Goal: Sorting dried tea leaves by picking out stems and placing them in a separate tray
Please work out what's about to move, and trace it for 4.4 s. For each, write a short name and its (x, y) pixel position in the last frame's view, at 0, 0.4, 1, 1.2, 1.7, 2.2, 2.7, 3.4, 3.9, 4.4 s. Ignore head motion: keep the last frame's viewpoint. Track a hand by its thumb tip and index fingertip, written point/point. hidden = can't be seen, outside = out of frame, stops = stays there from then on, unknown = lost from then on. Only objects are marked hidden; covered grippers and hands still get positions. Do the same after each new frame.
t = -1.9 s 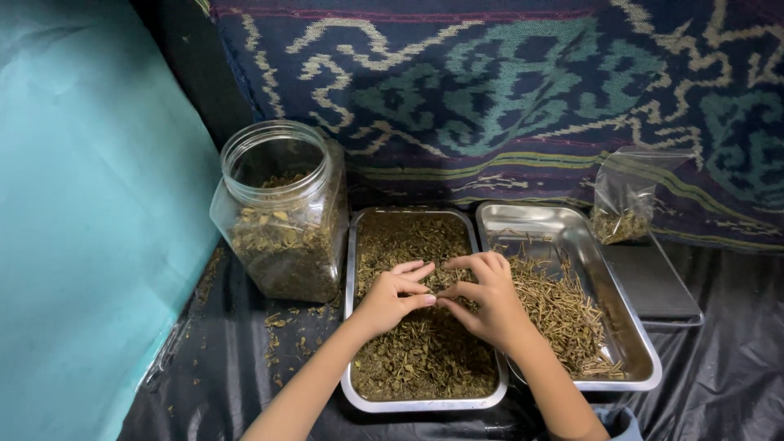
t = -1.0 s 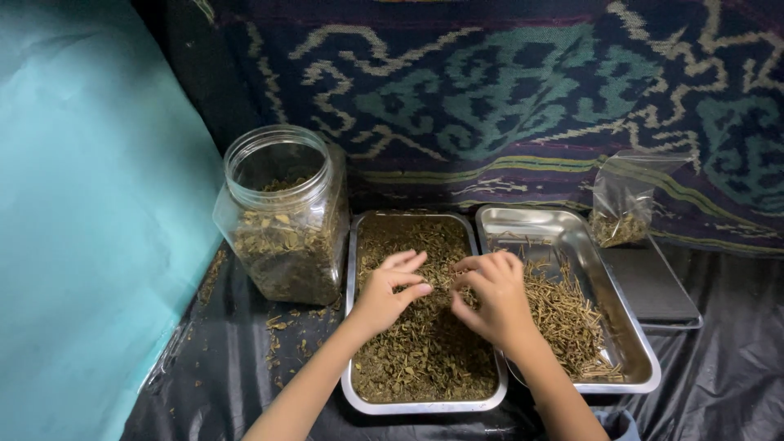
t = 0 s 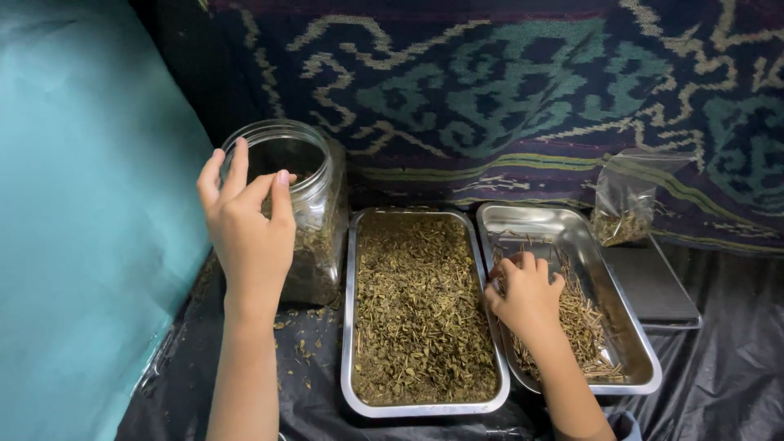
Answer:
small dried tea leaf: hidden hidden hidden hidden (425, 302) (336, 187) (282, 164) hidden hidden hidden
left hand: (283, 176)/(290, 174) (417, 244)/(411, 247) (400, 327)/(399, 313) (408, 328)/(403, 310) (418, 309)/(426, 305) (338, 180)/(335, 180) (286, 168)/(276, 156) (373, 313)/(376, 273) (377, 304)/(382, 292) (414, 304)/(413, 298)
right hand: (491, 286)/(500, 278) (487, 290)/(496, 278) (486, 287)/(491, 281) (484, 285)/(491, 281) (462, 288)/(460, 281) (455, 294)/(453, 286) (444, 299)/(441, 283) (428, 330)/(424, 313) (431, 327)/(428, 313) (436, 305)/(433, 290)

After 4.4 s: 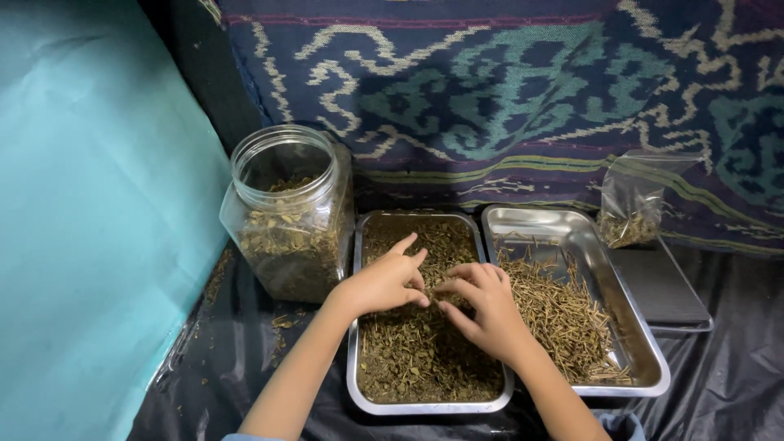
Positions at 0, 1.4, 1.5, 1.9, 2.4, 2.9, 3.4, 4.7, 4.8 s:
small dried tea leaf: (434, 299) (430, 296) (430, 288) (369, 202) (273, 176) (282, 173) (293, 186) hidden hidden
thin brown tea stem: (437, 298) (458, 287) (466, 284) hidden hidden hidden hidden hidden hidden
left hand: (421, 306)/(420, 300) (428, 302)/(426, 300) (429, 298)/(426, 293) (378, 199)/(365, 196) (287, 174)/(287, 176) (282, 173)/(281, 168) (293, 173)/(285, 187) (382, 319)/(387, 311) (385, 318)/(387, 310)
right hand: (443, 307)/(439, 293) (460, 288)/(462, 288) (468, 284)/(472, 289) (511, 286)/(523, 267) (487, 293)/(488, 278) (483, 295)/(482, 284) (479, 296)/(479, 284) (474, 300)/(473, 288) (473, 301)/(473, 289)

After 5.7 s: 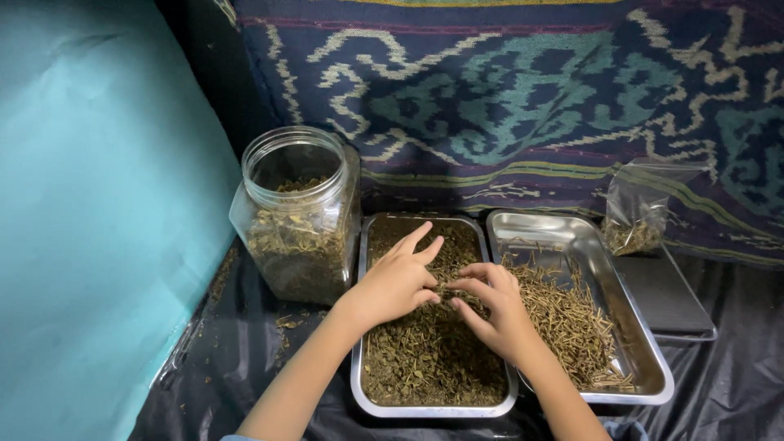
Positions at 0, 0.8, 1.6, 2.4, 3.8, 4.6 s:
curled dried tea leaf: (442, 293) (405, 224) (459, 280) (432, 255) hidden hidden
thin brown tea stem: hidden hidden (465, 279) (485, 274) hidden hidden
left hand: (434, 304)/(430, 294) (410, 226)/(401, 215) (451, 282)/(452, 271) (434, 248)/(425, 242) (288, 172)/(291, 172) (377, 304)/(384, 286)
right hand: (455, 300)/(449, 288) (452, 294)/(449, 285) (467, 283)/(466, 277) (488, 277)/(494, 278) (474, 295)/(483, 296) (468, 302)/(472, 300)

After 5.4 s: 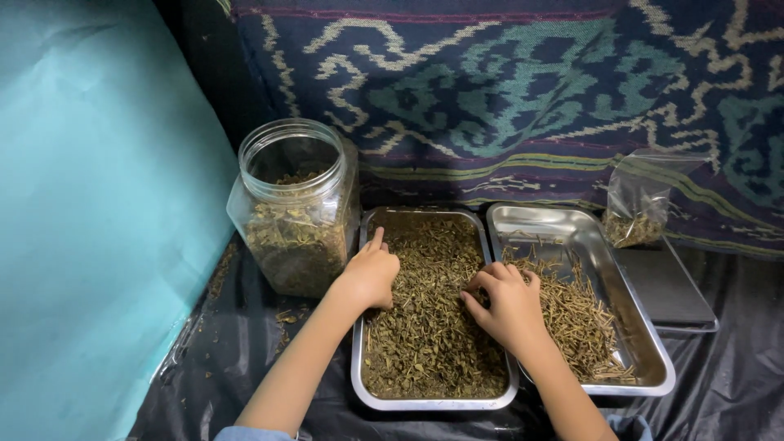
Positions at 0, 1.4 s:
left hand: (385, 311)/(383, 284) (430, 308)/(430, 302)
right hand: (468, 296)/(472, 295) (449, 310)/(448, 304)

